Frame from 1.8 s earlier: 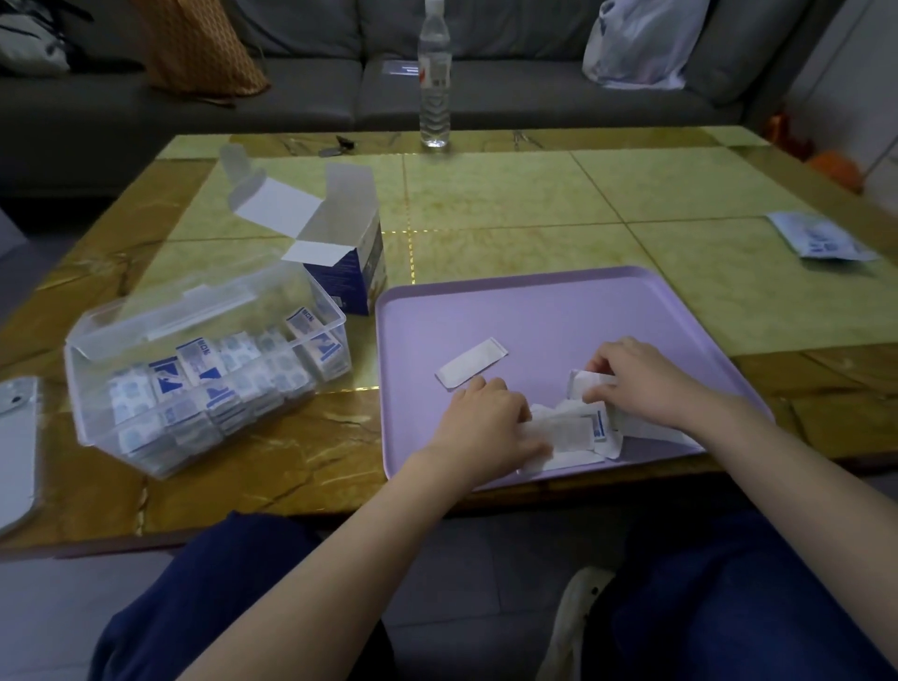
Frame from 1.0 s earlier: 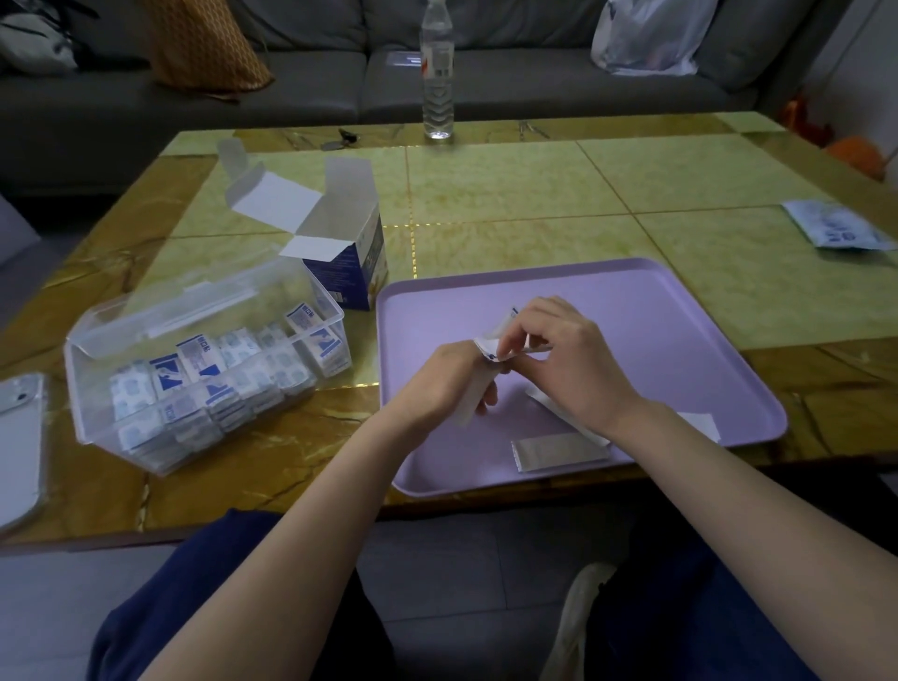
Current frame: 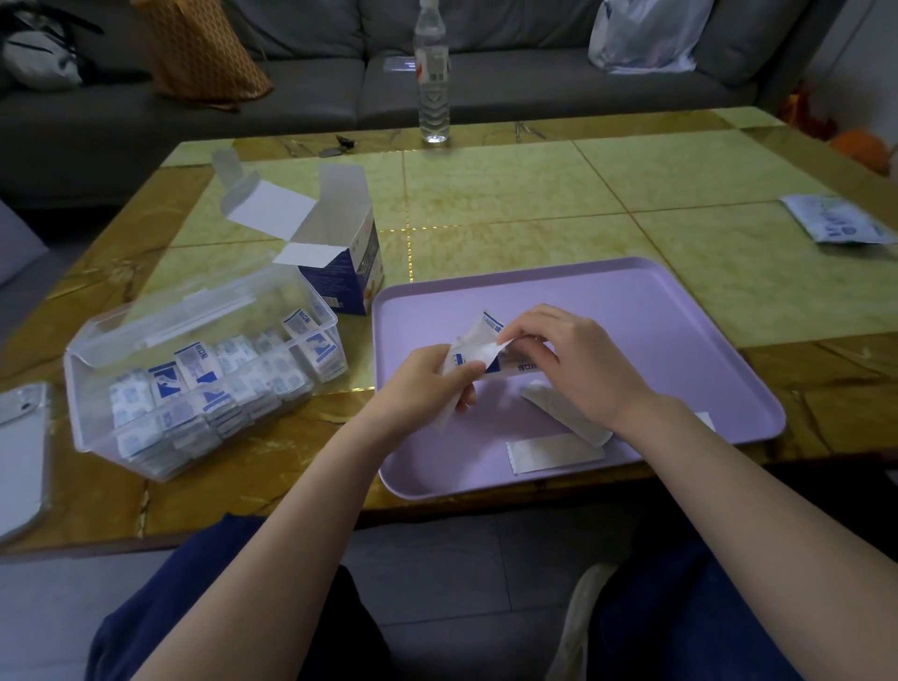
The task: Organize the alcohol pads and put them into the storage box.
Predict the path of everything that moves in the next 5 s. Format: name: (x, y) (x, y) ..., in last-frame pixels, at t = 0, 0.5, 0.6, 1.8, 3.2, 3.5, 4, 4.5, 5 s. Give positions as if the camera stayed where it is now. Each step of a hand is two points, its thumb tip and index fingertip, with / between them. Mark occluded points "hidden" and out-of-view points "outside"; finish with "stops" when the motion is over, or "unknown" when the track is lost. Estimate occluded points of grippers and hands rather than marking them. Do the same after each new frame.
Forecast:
stack of white alcohol pad packets: (474, 359) (487, 368) (489, 366) (477, 374) (488, 367) (482, 367) (469, 373) (419, 363) (246, 341)
left hand: (479, 359)/(478, 379) (467, 358)/(464, 372) (469, 364)/(464, 376) (460, 400)/(460, 366) (453, 355)/(476, 353) (470, 375)/(463, 363) (439, 383)/(447, 369) (393, 350)/(401, 348) (220, 340)/(195, 332)
right hand: (516, 338)/(499, 341) (507, 375)/(511, 338) (503, 378)/(510, 334) (497, 378)/(476, 358) (504, 362)/(493, 359) (499, 381)/(478, 348) (480, 367)/(456, 370) (440, 375)/(422, 362) (275, 345)/(252, 328)

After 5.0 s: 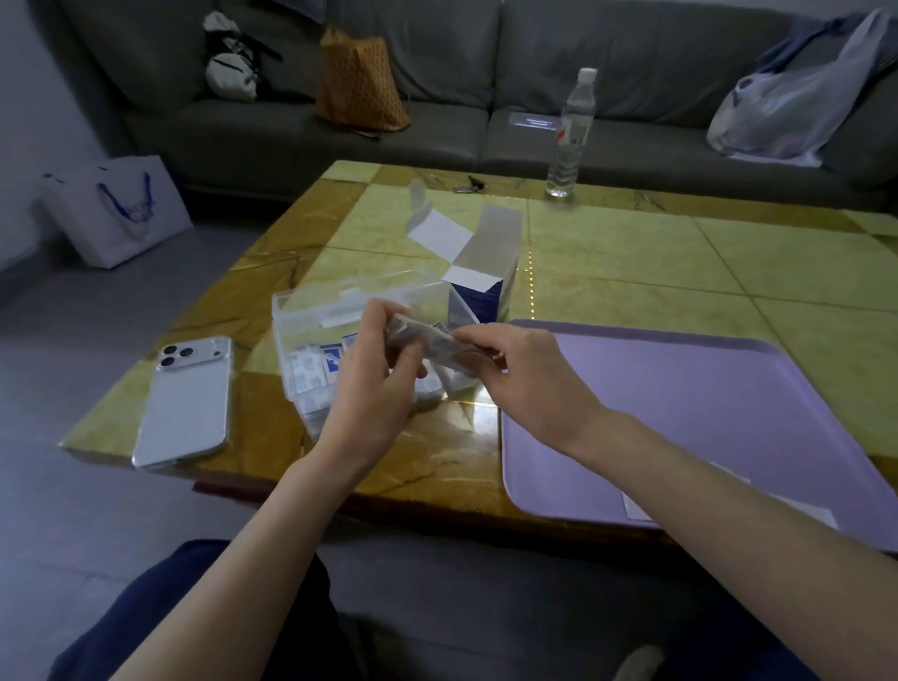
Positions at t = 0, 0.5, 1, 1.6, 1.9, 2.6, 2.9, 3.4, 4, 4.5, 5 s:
stack of white alcohol pad packets: (432, 341) (351, 328) (356, 329) (340, 357) (346, 359) (340, 361) (372, 361) stops
small stack of white alcohol pad packets: (645, 508) (645, 508) (645, 508) (645, 508) (645, 508) (645, 508) (645, 508) (645, 508) (712, 493) (695, 479) (659, 486)
left hand: (419, 336)/(418, 326) (328, 305)/(321, 305) (266, 338)/(258, 296) (274, 339)/(265, 302) (276, 341)/(269, 304) (278, 341)/(270, 305) (309, 344)/(318, 306) (595, 449)/(604, 415) (691, 510)/(687, 448) (685, 505)/(659, 454) (662, 462)/(655, 436)
right hand: (458, 349)/(441, 332) (329, 318)/(340, 328) (335, 326)/(370, 332) (336, 351)/(353, 361) (341, 337)/(361, 349) (340, 327)/(361, 347) (389, 316)/(396, 317) (628, 424)/(635, 396) (767, 528)/(781, 505) (785, 451)/(784, 448) (684, 498)/(668, 459)

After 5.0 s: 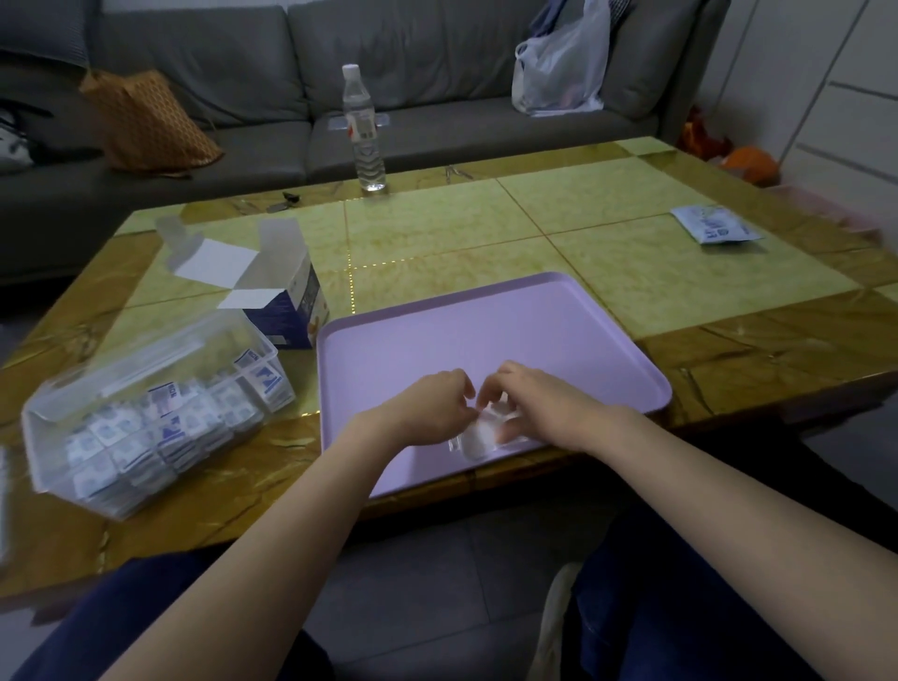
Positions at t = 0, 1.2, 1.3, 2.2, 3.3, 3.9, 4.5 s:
small stack of white alcohol pad packets: (483, 428) (405, 388) (394, 391) (383, 394) (369, 412) (365, 402) (361, 396)
left hand: (472, 408)/(469, 386) (393, 368)/(381, 369) (382, 385)/(368, 363) (361, 398)/(360, 385) (350, 406)/(349, 399) (340, 401)/(341, 399) (335, 395)/(339, 390)
right hand: (495, 432)/(478, 402) (417, 381)/(412, 381) (397, 385)/(392, 375) (386, 403)/(370, 369) (376, 398)/(359, 404) (399, 404)/(365, 387) (370, 395)/(360, 385)

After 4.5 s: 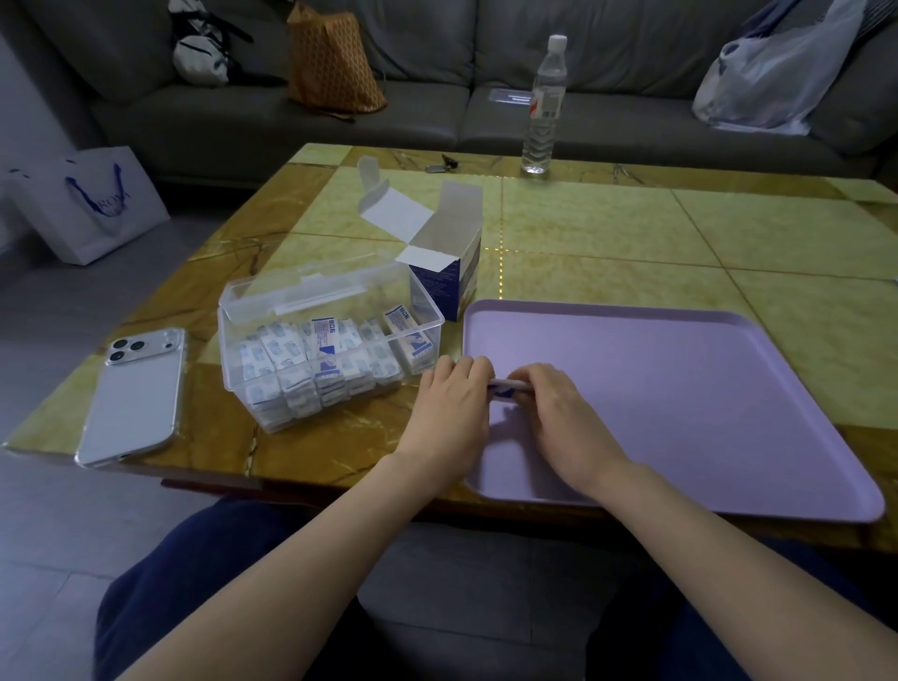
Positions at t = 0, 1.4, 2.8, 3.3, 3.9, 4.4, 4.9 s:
small stack of white alcohol pad packets: (505, 388) (401, 349) (296, 334) (290, 336) (309, 327) stops
left hand: (484, 380)/(488, 375) (437, 335)/(445, 321) (226, 325)/(216, 303) stops
right hand: (518, 392)/(508, 377) (477, 363)/(462, 363) (383, 326)/(385, 333) (385, 311)/(387, 317) (318, 310)/(322, 301) (287, 301)/(295, 298) (280, 356)/(300, 303)

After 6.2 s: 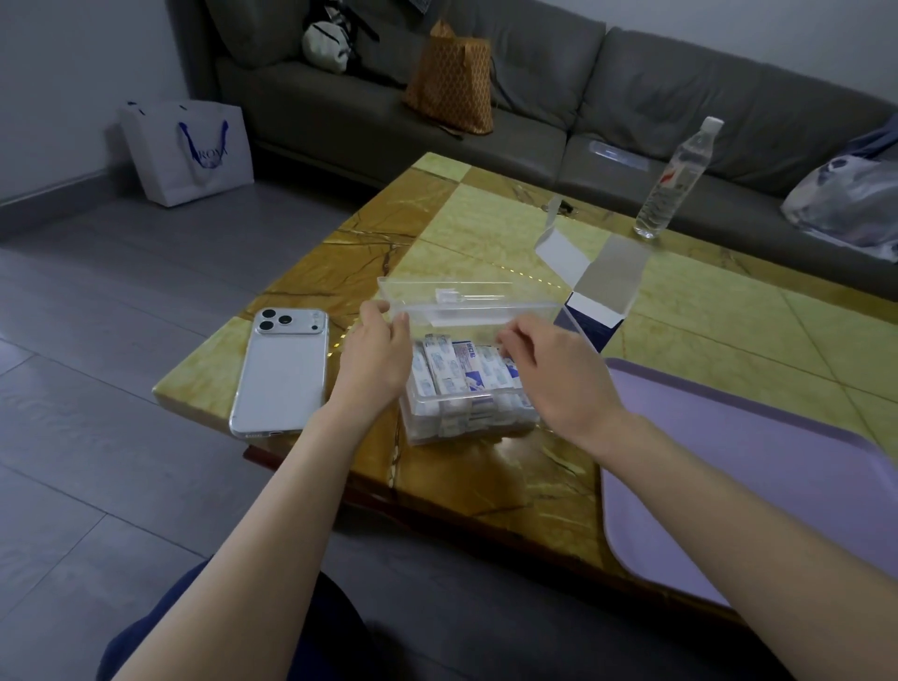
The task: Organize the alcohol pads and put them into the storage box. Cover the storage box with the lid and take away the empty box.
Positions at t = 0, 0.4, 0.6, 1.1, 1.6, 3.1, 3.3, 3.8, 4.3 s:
clear plastic storage box with hinged lid: (470, 365) (481, 361) (470, 358) (422, 343) (442, 365) (443, 361) (443, 361) (443, 361) hidden
open blue and white cardboard box: (596, 305) (596, 305) (596, 305) (596, 305) (596, 305) (600, 322) (623, 318) outside outside
left hand: (399, 306)/(385, 298) (398, 312)/(381, 303) (384, 319)/(367, 303) (332, 320)/(314, 265) (312, 382)/(378, 349) (549, 453)/(559, 428) (560, 445)/(564, 420) (750, 510)/(749, 486) outside
right hand: (505, 325)/(501, 344) (523, 385)/(517, 394) (515, 391)/(512, 400) (467, 371)/(492, 356) (553, 367)/(551, 340) (616, 339)/(607, 337) (642, 333)/(649, 342) outside outside

